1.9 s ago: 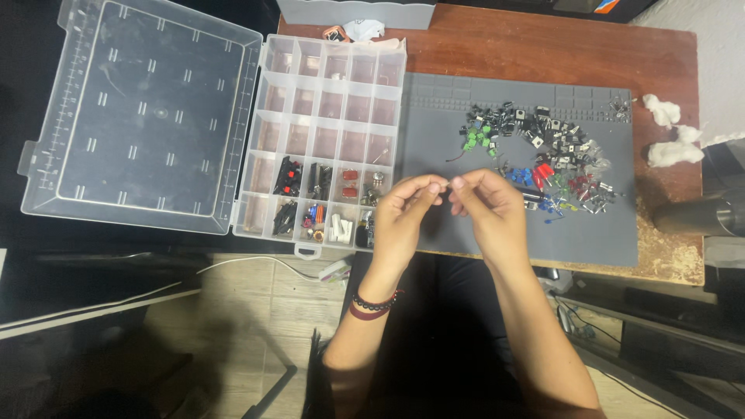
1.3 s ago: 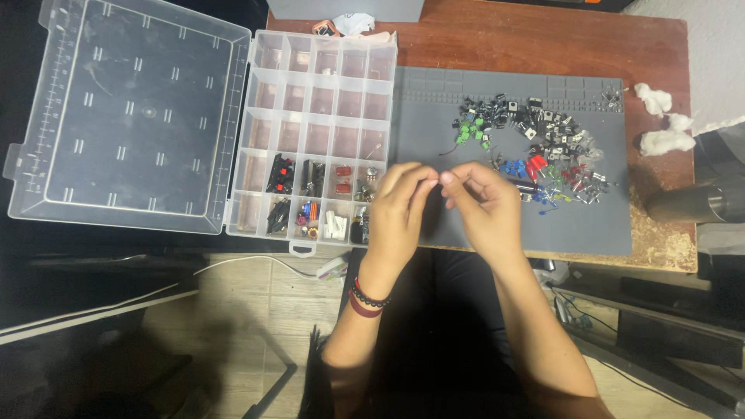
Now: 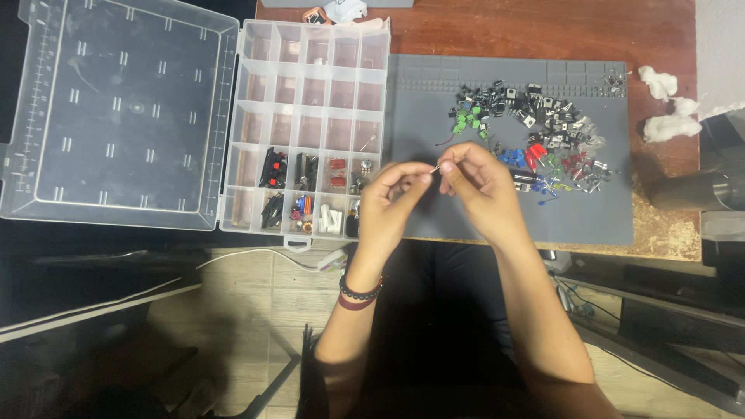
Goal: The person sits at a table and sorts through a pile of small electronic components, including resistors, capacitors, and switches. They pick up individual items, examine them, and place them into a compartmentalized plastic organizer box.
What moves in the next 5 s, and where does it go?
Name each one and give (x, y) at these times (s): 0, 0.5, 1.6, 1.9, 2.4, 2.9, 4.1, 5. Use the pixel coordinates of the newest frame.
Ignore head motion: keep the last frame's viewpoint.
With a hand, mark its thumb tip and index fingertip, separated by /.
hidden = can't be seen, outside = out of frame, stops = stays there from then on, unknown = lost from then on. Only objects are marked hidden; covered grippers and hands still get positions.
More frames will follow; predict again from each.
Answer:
small component with thin silver lead: (435, 170) (431, 171) (429, 172) (421, 172) (405, 171) (387, 133) hidden hidden
left hand: (430, 177)/(431, 168) (427, 173)/(429, 166) (429, 176)/(427, 176) (422, 174)/(423, 176) (402, 175)/(404, 167) (368, 177)/(369, 170) (441, 179)/(441, 176) (467, 178)/(467, 176)
right hand: (445, 163)/(441, 166) (436, 168)/(438, 163) (427, 165)/(427, 163) (418, 167)/(422, 166) (405, 161)/(404, 167) (388, 134)/(389, 133) (509, 136)/(511, 131) (496, 141)/(496, 141)

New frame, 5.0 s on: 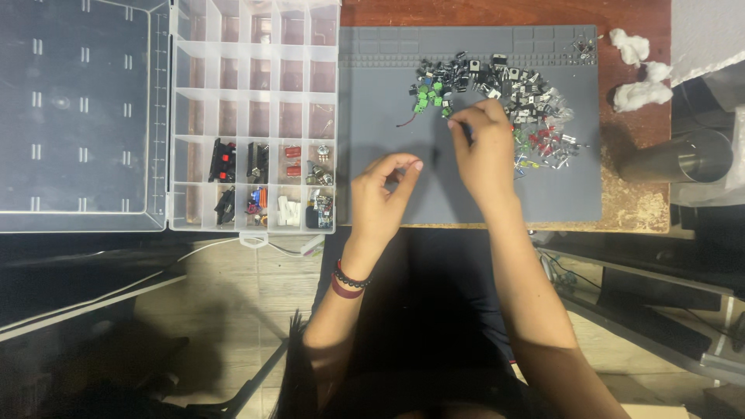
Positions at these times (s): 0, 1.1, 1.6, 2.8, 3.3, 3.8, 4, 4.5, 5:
small component with two bent metal legs: (451, 121) (408, 149) (396, 148) (404, 152) (389, 151) (397, 152) (395, 152) stops
left hand: (420, 165)/(420, 162) (406, 153)/(404, 140) (396, 155)/(394, 148) (398, 152)/(404, 146) (384, 146)/(388, 142) (394, 155)/(396, 142) (396, 154)/(394, 149) (388, 158)/(389, 166) (392, 159)/(388, 149)
right hand: (454, 121)/(454, 121) (409, 151)/(408, 149) (406, 153)/(405, 138) (411, 150)/(410, 159) (396, 155)/(392, 149) (404, 153)/(401, 155) (405, 153)/(398, 155) (394, 154)/(391, 154) (400, 153)/(395, 150)

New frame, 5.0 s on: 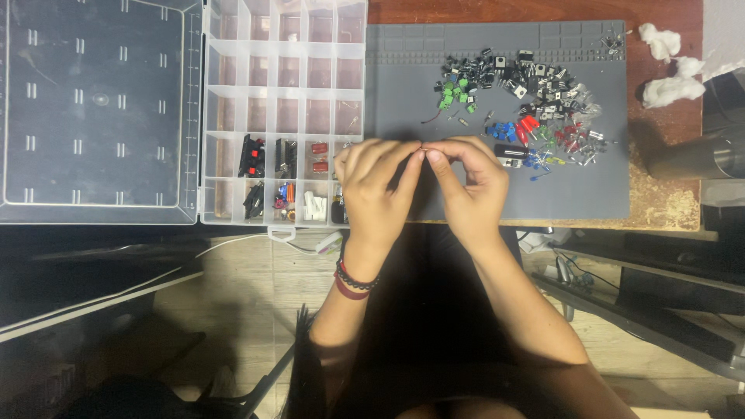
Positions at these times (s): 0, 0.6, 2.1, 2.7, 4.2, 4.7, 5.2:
small component with two bent metal legs: (423, 148) (426, 153) (415, 147) (410, 153) (417, 162) (404, 160) (393, 159)
left hand: (422, 153)/(419, 144) (422, 157)/(422, 157) (414, 151)/(410, 142) (407, 156)/(408, 148) (418, 163)/(417, 154) (401, 159)/(403, 154) (391, 161)/(388, 153)
right hand: (431, 147)/(425, 144) (433, 148)/(427, 151) (423, 152)/(419, 155) (443, 143)/(440, 143) (429, 148)/(428, 148) (411, 165)/(409, 164) (394, 174)/(402, 147)

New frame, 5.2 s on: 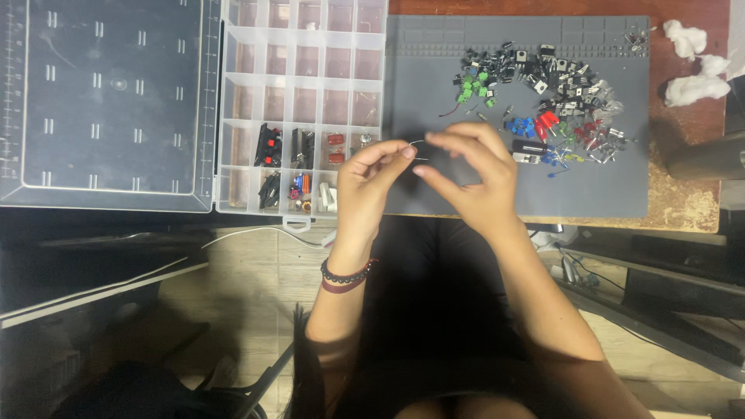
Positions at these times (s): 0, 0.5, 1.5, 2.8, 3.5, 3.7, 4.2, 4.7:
small component with two bent metal legs: (416, 149) (410, 154) (415, 155) (371, 98) hidden hidden hidden hidden
short thin red wire: (449, 112) (449, 112) (449, 112) (449, 112) (442, 115) (441, 117) (445, 112) (448, 129)
left hand: (413, 151)/(409, 143) (412, 157)/(409, 152) (416, 158)/(415, 153) (361, 101)/(372, 95) (376, 93)/(384, 84) (377, 92)/(386, 81) (431, 109)/(430, 98) (446, 134)/(444, 127)
right hand: (417, 164)/(427, 136) (410, 160)/(414, 144) (420, 158)/(418, 150) (493, 123)/(488, 120) (444, 118)/(442, 104) (444, 118)/(442, 114) (447, 113)/(455, 102) (446, 129)/(455, 114)

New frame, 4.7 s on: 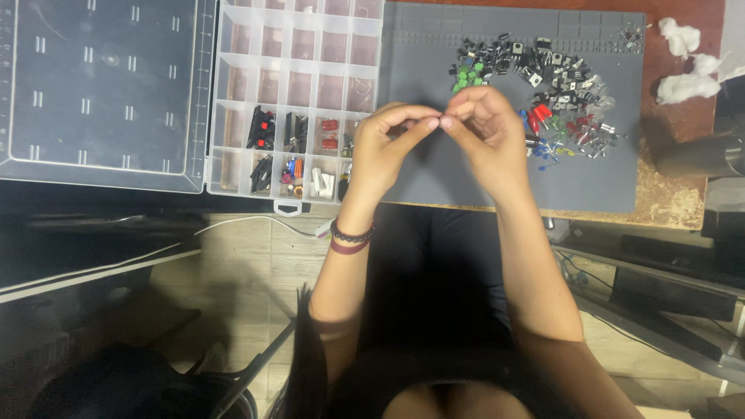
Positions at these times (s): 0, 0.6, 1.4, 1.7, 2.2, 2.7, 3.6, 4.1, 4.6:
short thin red wire: (441, 118) (427, 116) (427, 125) (423, 124) (422, 126) (424, 132) (427, 125) (429, 129) (425, 132)
left hand: (438, 122)/(437, 114) (425, 115)/(423, 111) (421, 118)/(425, 111) (415, 118)/(418, 116) (408, 115)/(411, 112) (418, 126)/(422, 121) (412, 123)/(414, 122) (418, 124)/(426, 121) (417, 126)/(417, 129)
right hand: (439, 117)/(449, 102) (435, 119)/(432, 118) (434, 129)/(423, 136) (429, 123)/(432, 121) (451, 116)/(442, 121) (432, 138)/(421, 138) (423, 128)/(444, 110) (443, 124)/(432, 143) (428, 145)/(432, 138)

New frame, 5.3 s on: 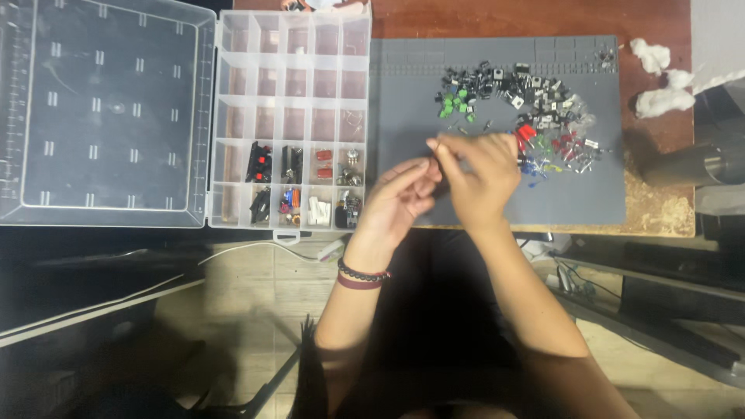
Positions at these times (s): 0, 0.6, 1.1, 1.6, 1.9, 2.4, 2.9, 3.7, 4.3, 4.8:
short thin red wire: (433, 154) (430, 154) (431, 157) (432, 154) (429, 156) (426, 167) (432, 166) (434, 162) (437, 165) (440, 167)
left hand: (427, 164)/(435, 161) (422, 162)/(424, 158) (419, 162)/(430, 163) (419, 164)/(420, 157) (416, 161)/(418, 157) (419, 162)/(420, 162) (423, 170)/(430, 169) (423, 163)/(422, 158) (425, 168)/(430, 166) (433, 173)/(432, 181)
right hand: (433, 141)/(435, 141) (434, 144)/(439, 142) (451, 141)/(440, 140) (444, 141)/(443, 146) (439, 152)/(432, 162) (428, 175)/(433, 169) (435, 149)/(443, 157) (464, 149)/(469, 143) (443, 159)/(442, 162) (453, 156)/(447, 159)

